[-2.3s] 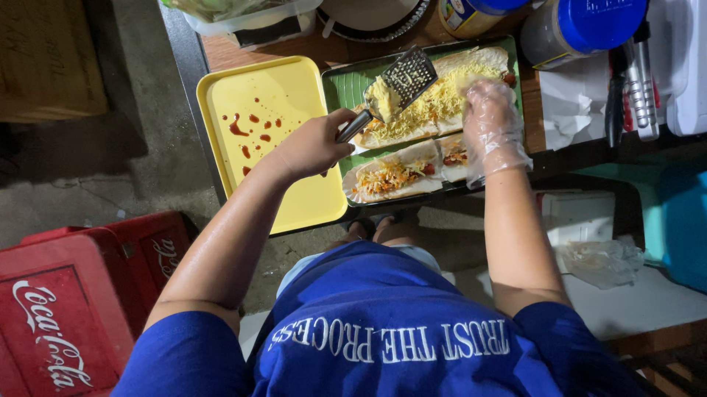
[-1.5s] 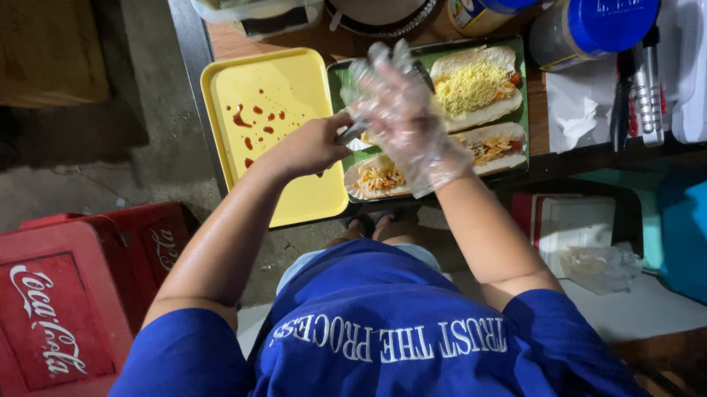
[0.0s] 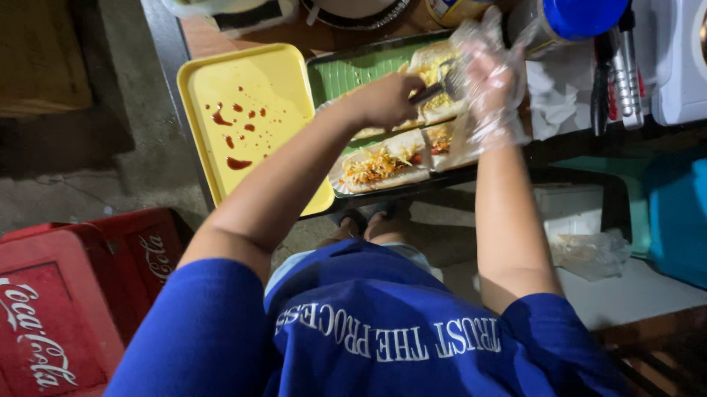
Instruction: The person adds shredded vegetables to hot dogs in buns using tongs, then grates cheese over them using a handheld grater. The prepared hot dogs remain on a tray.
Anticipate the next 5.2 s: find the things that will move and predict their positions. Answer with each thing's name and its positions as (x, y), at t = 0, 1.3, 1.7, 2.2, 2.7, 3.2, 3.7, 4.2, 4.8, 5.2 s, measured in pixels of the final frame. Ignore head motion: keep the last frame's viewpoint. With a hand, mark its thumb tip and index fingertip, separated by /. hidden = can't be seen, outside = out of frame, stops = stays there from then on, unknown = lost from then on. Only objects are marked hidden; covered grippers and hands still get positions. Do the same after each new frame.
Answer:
handheld metal grater: (451, 82) (399, 95) (399, 94) (453, 89) (448, 143) (438, 149) stops
small crumbly cheese lump: hidden hidden hidden hidden hidden (447, 134) (443, 135) (454, 134) (467, 133) (455, 141)
left hand: (414, 117)/(421, 100) (362, 128)/(377, 103) (367, 131)/(379, 112) (409, 126)/(426, 118) (408, 185)/(420, 162) (408, 184)/(416, 161) (411, 186)/(418, 163) (420, 186)/(427, 157) (411, 185)/(423, 160) (406, 182)/(422, 159)
right hand: (481, 45)/(518, 13) (406, 77)/(404, 52) (401, 95)/(397, 87) (487, 83)/(487, 73) (441, 149)/(423, 139) (467, 124)/(459, 110) (456, 141)/(447, 112) (456, 139)/(453, 113) (491, 120)/(472, 114) (464, 153)/(461, 137)

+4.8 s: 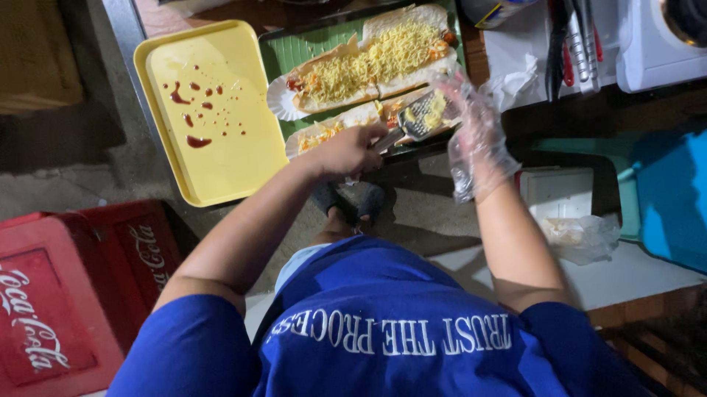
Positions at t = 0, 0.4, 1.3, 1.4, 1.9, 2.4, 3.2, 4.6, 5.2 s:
handheld metal grater: (411, 122) (410, 125) (420, 123) (420, 122) (410, 129) (410, 131) (412, 123) (434, 92) (385, 61)
small crumbly cheese lump: (434, 109) (421, 117) (424, 115) (424, 115) (424, 113) hidden hidden hidden hidden
left hand: (378, 164)/(392, 139) (375, 161)/(392, 138) (382, 165)/(394, 138) (383, 164)/(395, 135) (379, 170)/(389, 141) (375, 169)/(386, 141) (381, 162)/(398, 137) (403, 113)/(411, 107) (341, 114)/(354, 82)
right hand: (457, 94)/(438, 89) (430, 129)/(428, 113) (427, 132)/(419, 109) (428, 135)/(419, 104) (437, 114)/(428, 92) (434, 123)/(429, 99) (417, 129)/(416, 96) (486, 76)/(465, 72) (395, 122)/(405, 98)

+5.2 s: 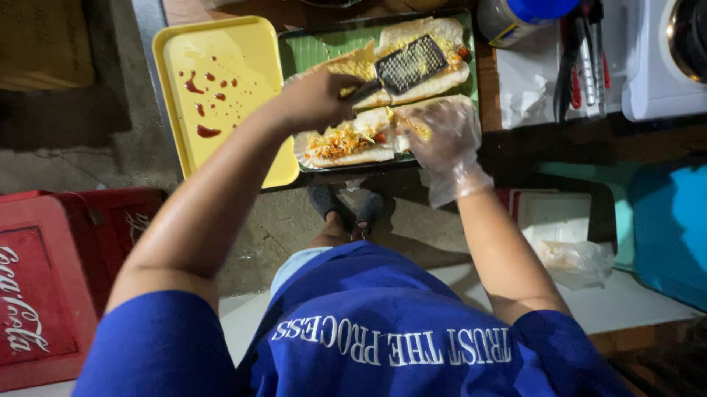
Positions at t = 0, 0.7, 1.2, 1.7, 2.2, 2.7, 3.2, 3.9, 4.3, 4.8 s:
handheld metal grater: (398, 71) (391, 89) (382, 83) (421, 102) (435, 117) (434, 131) (426, 136) (429, 130) (424, 129) (420, 134)
left hand: (351, 117)/(366, 88) (342, 134)/(362, 101) (336, 132)/(353, 99) (380, 138)/(395, 109) (391, 146)/(414, 117) (389, 160)/(414, 132) (381, 170)/(404, 141) (386, 164)/(406, 135) (379, 167)/(399, 136) (377, 167)/(399, 134)
right hand: (402, 131)/(414, 108) (390, 113)/(401, 94) (402, 103)/(410, 92) (452, 97)/(456, 91) (454, 109)/(449, 103) (463, 111)/(460, 103) (433, 148)/(436, 111) (439, 137)/(437, 114) (442, 129)/(435, 103) (419, 145)/(445, 105)

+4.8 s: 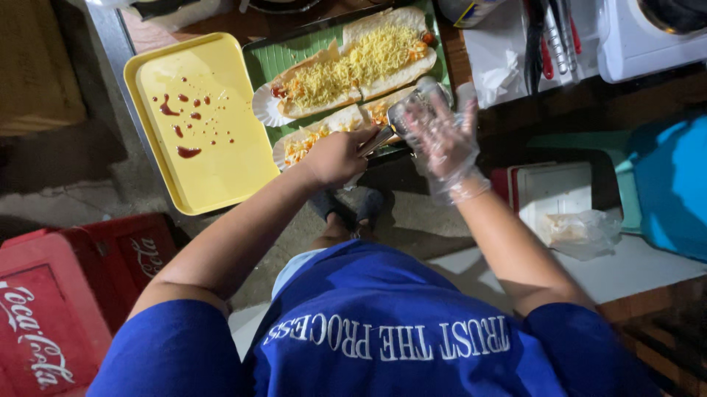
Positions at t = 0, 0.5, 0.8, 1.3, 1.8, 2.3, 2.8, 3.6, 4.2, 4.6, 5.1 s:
handheld metal grater: (399, 124) (406, 114) (400, 126) (397, 117) (393, 116) (416, 127) (419, 92) (419, 87) (406, 74) (409, 73) (412, 80)
left hand: (360, 162)/(378, 127) (369, 153)/(387, 120) (361, 164)/(379, 134) (361, 158)/(378, 128) (357, 156)/(375, 124) (366, 164)/(379, 139) (388, 139)/(394, 109) (385, 131)/(392, 103) (374, 126)/(379, 94) (381, 124)/(384, 94) (381, 131)/(384, 103)
right hand: (399, 135)/(418, 92) (421, 121)/(418, 96) (417, 121)/(405, 100) (422, 119)/(422, 86) (406, 128)/(405, 98) outside outside outside outside outside outside

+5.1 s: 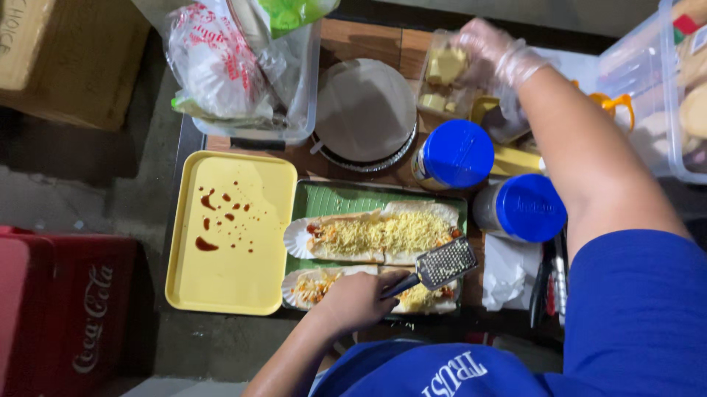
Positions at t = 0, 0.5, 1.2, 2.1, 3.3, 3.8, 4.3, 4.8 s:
handheld metal grater: (435, 269) (391, 251) (268, 289) (380, 301) (396, 289) (378, 290) (360, 290) (349, 291)
rectangular yellow cheese block: (446, 64) (418, 200) outside (399, 308) (408, 298) (391, 287) (376, 280) (356, 280)
left hand: (394, 304)/(404, 274) (343, 288)/(343, 269) (218, 346)/(232, 340) (338, 348)/(351, 329) (372, 348)/(372, 329) (354, 347)/(360, 329) (344, 346)/(347, 329) (333, 354)/(334, 337)
right hand: (449, 80)/(441, 45) (563, 133)/(561, 110) outside (398, 292)/(415, 286) (407, 271)/(417, 277) (390, 270)/(397, 270) (375, 267)/(383, 265) (355, 258)/(360, 258)

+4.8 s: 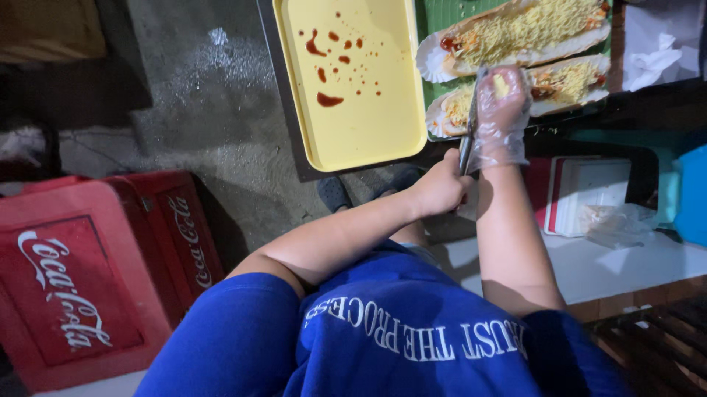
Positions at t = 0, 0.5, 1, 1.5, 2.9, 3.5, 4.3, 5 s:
handheld metal grater: (473, 116) (483, 112) (519, 101) (538, 99) (562, 89) (594, 96) (580, 87) (569, 88)
rectangular yellow cheese block: (500, 85) (509, 86) (549, 72) (570, 71) (595, 71) (631, 55) (598, 66) (591, 72)
left hand: (470, 180)/(464, 168) (480, 176)/(475, 162) (512, 168)/(514, 159) (529, 169)/(532, 153) (568, 157)/(567, 140) (593, 144)/(595, 132) (565, 144)/(570, 131) (541, 136)/(552, 126)
right hand: (486, 68)/(491, 67) (495, 65)/(501, 62) (535, 57)/(542, 54) (556, 49)/(563, 48) (577, 57)/(587, 52) (615, 46)/(627, 45) (602, 44)/(604, 40) (570, 69)/(583, 56)

